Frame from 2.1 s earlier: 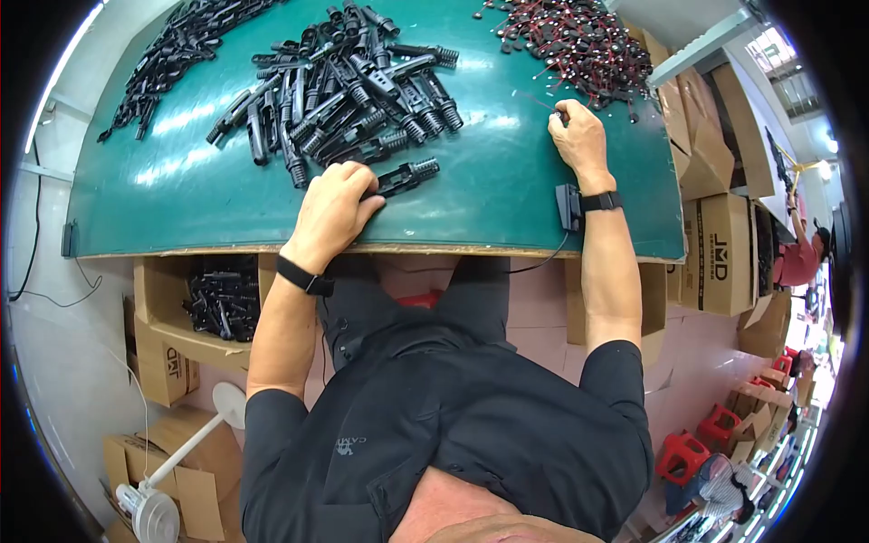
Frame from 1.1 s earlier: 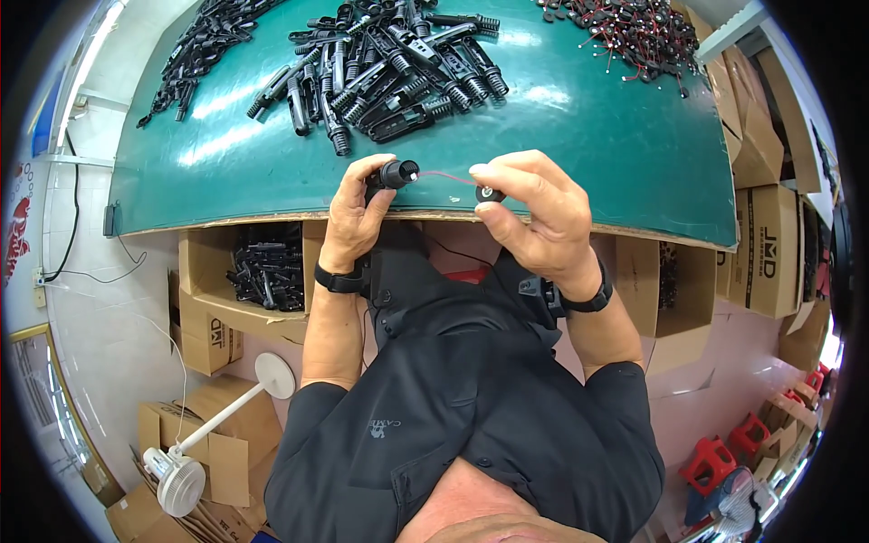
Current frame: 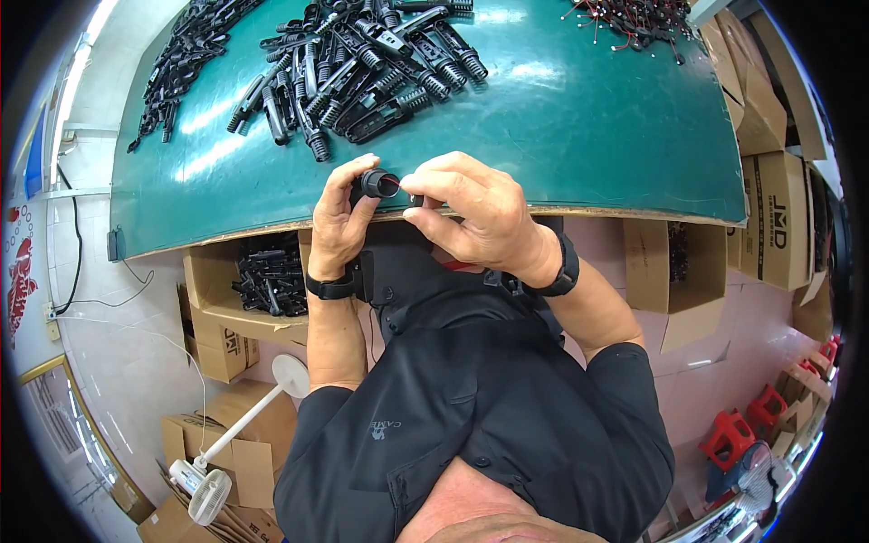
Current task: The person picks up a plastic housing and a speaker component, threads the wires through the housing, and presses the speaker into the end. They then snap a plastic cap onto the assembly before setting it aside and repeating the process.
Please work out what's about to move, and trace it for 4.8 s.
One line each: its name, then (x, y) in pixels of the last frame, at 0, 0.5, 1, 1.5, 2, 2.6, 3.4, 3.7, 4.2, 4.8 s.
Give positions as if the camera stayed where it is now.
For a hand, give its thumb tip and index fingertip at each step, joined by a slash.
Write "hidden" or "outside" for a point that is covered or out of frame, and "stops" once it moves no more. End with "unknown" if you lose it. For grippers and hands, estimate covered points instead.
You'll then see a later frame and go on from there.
black plastic housing: (376, 183) (389, 183) (403, 182) (408, 181) (411, 181) (380, 181) (337, 171) hidden hidden hidden
black plastic housing: (310, 132) (310, 132) (310, 132) (310, 132) (310, 132) (310, 132) (310, 132) (310, 132) (314, 152) (321, 167)
small round speaker with red wires: (420, 200) (430, 184) (444, 173) (445, 171) (448, 170) (422, 169) (365, 172) hidden hidden hidden
left hand: (379, 197)/(367, 163) (385, 199)/(378, 166) (390, 203)/(387, 168) (393, 204)/(394, 171) (397, 207)/(398, 173) (367, 204)/(364, 171) (325, 186)/(323, 166) (240, 246)/(222, 223) (315, 164)/(325, 135) (340, 179)/(333, 148)
right hand: (412, 209)/(409, 184) (426, 196)/(421, 171) (442, 188)/(441, 162) (443, 183)/(448, 162) (444, 187)/(448, 163) (446, 180)/(444, 158) (460, 172)/(457, 151) (465, 154)/(464, 138) (573, 25)/(569, 16) (567, 13)/(561, 5)

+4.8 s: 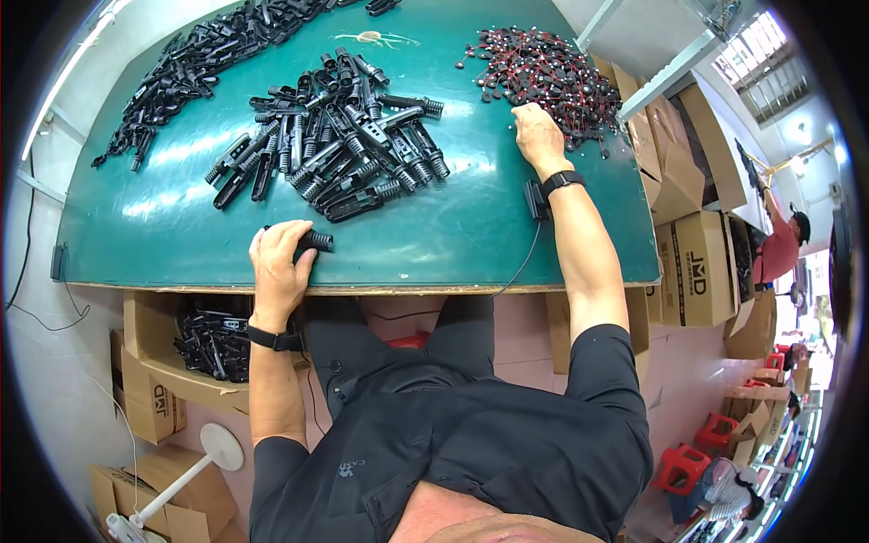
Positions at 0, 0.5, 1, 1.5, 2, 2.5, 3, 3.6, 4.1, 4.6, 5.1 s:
black plastic housing: (304, 239) (313, 240) (326, 243) (330, 248) (325, 256) (331, 263) (337, 265) (346, 268) (349, 269) (346, 269) (329, 269)
small round speaker with red wires: hidden hidden (499, 120) (450, 218) (405, 258) (386, 260) (383, 259) (388, 257) (379, 260) (374, 261) (356, 261)
left hand: (309, 252)/(309, 223) (311, 261)/(312, 235) (324, 258)/(324, 234) (328, 267)/(325, 234) (325, 271)/(318, 239) (324, 278)/(320, 245) (327, 282)/(327, 249) (338, 291)/(337, 256) (341, 291)/(340, 257) (341, 291)/(341, 258) (314, 287)/(318, 254)
right hand: (516, 119)/(513, 112) (490, 111)/(500, 103) (492, 119)/(501, 106) (447, 228)/(445, 211) (400, 267)/(397, 247) (380, 271)/(379, 253) (377, 270)/(377, 253) (390, 265)/(384, 248) (382, 269)/(377, 252) stops

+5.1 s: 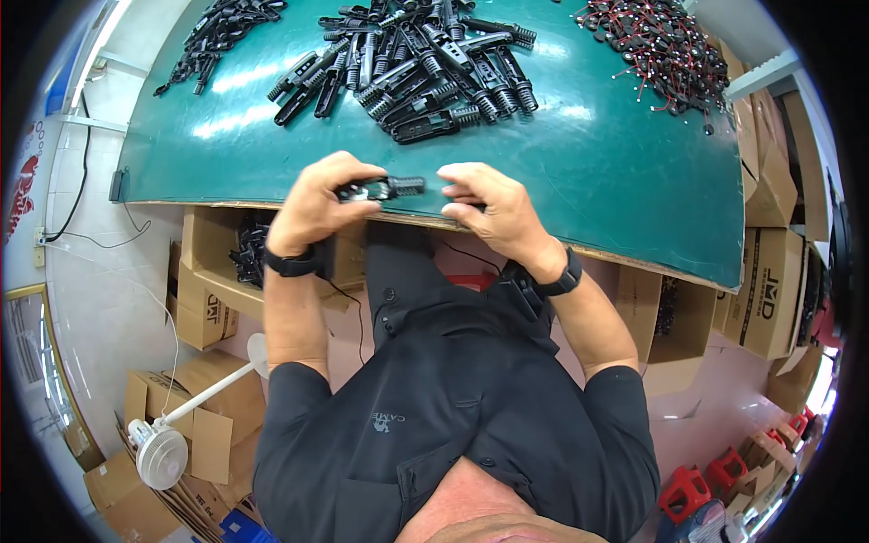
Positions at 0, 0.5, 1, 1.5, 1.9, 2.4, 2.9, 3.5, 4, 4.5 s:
black plastic housing: (380, 190) (367, 169) (253, 219) hidden hidden hidden hidden hidden hidden hidden
black plastic housing: (436, 125) (436, 125) (436, 125) (437, 121) (436, 135) (442, 156) (439, 149) (427, 153) (399, 169) (394, 177)
small round speaker with red wires: hidden hidden hidden hidden (590, 42) (569, 134) (562, 163) (546, 165) (487, 185) (459, 201)
left hand: (370, 208)/(379, 174) (348, 175)/(360, 158) (264, 232)/(256, 209) (418, 137)/(421, 106) (400, 163)/(405, 136) (419, 164)/(429, 133) (424, 168)/(429, 136) (415, 177)/(415, 144) (403, 185)/(397, 153) (400, 188)/(393, 156)
right hand: (448, 200)/(448, 183) (453, 205)/(455, 189) (462, 195)/(463, 184) (615, 70)/(619, 65) (588, 51)/(590, 39) (573, 136)/(561, 120) (559, 173)/(551, 157) (538, 176)/(538, 154) (473, 202)/(478, 169) (455, 213)/(454, 186)

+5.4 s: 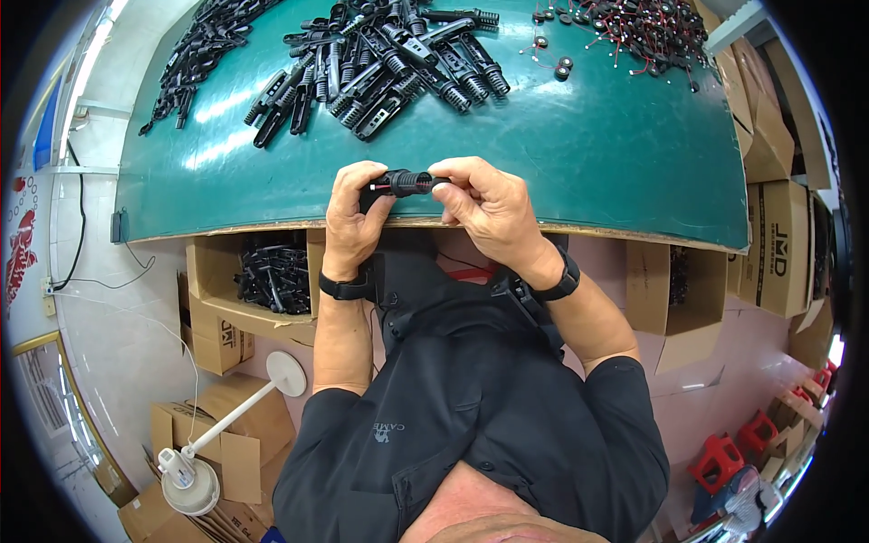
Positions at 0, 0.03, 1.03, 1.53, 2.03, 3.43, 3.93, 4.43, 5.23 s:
black plastic housing: (387, 109) (387, 109) (387, 109) (387, 109) (387, 109) (387, 109) (401, 121) (396, 147) (383, 172)
small round speaker with red wires: (562, 73) (562, 73) (562, 73) (562, 73) (562, 73) (562, 73) (558, 85) (541, 126) (484, 155)
left hand: (389, 197)/(378, 168) (389, 198)/(379, 169) (397, 200)/(391, 170) (397, 200)/(395, 170) (379, 205)/(380, 174) (271, 234)/(251, 211) (386, 143)/(378, 116) (388, 171)/(378, 146) (393, 191)/(377, 161)
right hand: (429, 201)/(429, 180) (429, 200)/(428, 180) (445, 194)/(438, 169) (449, 193)/(444, 172) (459, 185)/(455, 164) (510, 133)/(511, 118) (554, 84)/(556, 72) (533, 126)/(526, 119) (480, 161)/(487, 137)

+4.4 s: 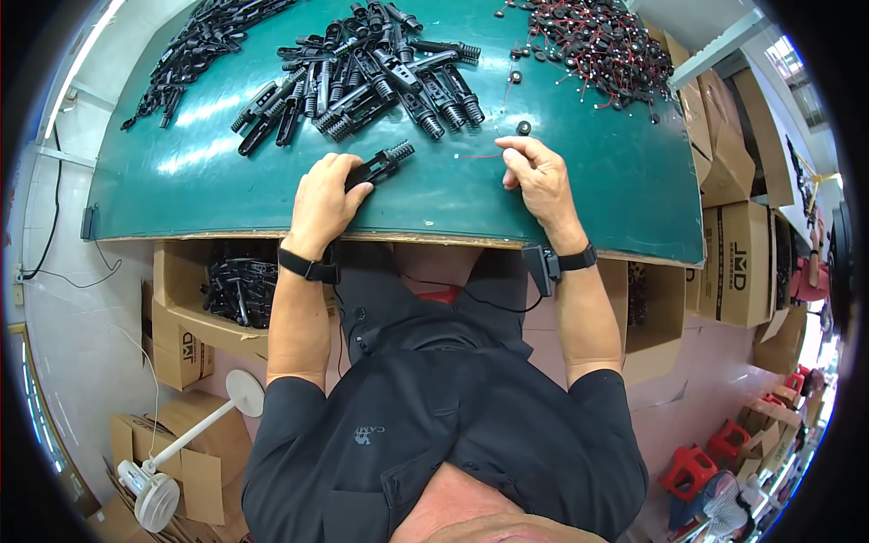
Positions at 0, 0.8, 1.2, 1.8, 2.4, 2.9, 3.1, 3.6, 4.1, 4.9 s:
black plastic housing: (379, 166) (366, 187) (365, 195) (365, 200) (368, 199) (371, 202) (372, 203) (388, 197) (400, 199) (402, 203)
small round speaker with red wires: (513, 153) (467, 173) (423, 214) (416, 216) (405, 216) (407, 220) (408, 220) (433, 201) (444, 191) (442, 198)
left hand: (367, 188)/(361, 163) (371, 207)/(359, 177) (371, 210)/(357, 181) (371, 212)/(357, 183) (372, 212)/(359, 185) (371, 213)/(358, 186) (372, 214)/(357, 187) (371, 216)/(366, 186) (375, 218)/(376, 189) (379, 223)/(382, 192)
right hand: (505, 154)/(499, 147) (459, 181)/(468, 160) (415, 222)/(420, 213) (409, 236)/(410, 229) (405, 238)/(401, 230) (406, 245)/(401, 236) (407, 246)/(400, 236) (426, 220)/(428, 196) (445, 205)/(443, 187) (441, 209)/(441, 192)

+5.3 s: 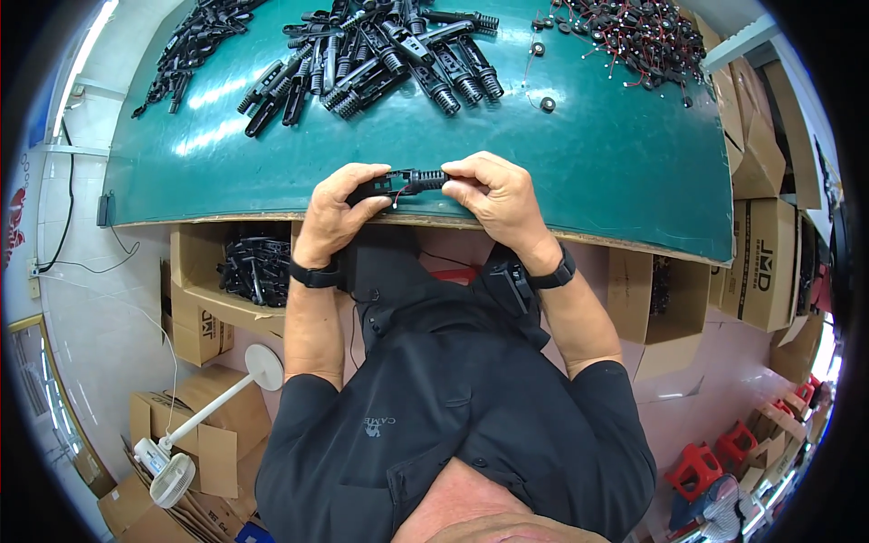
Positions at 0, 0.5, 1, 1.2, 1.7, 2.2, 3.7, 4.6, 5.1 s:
black plastic housing: (405, 183) (364, 146) (296, 175) (230, 246) hidden hidden hidden hidden hidden
black plastic housing: (483, 69) (483, 69) (483, 69) (483, 69) (482, 66) (490, 69) (416, 166) (425, 166) (425, 166)
small round speaker with red wires: (547, 105) (547, 105) (547, 105) (547, 105) (547, 105) (547, 105) (543, 111) (482, 164) (464, 176)
left hand: (379, 197)/(382, 166) (351, 154)/(356, 129) (291, 191)/(285, 169) (232, 256)/(224, 239) (362, 170)/(359, 137) (399, 182)/(399, 151) (400, 188)/(394, 159) (425, 186)/(415, 141) (403, 188)/(406, 177)
right hand: (447, 188)/(446, 166) (457, 189)/(459, 173) (458, 184)/(458, 173) (459, 179)/(461, 168) (496, 89)/(505, 77) (505, 87)/(515, 80) (545, 112)/(547, 101) (487, 164)/(482, 151) (458, 187)/(456, 164)

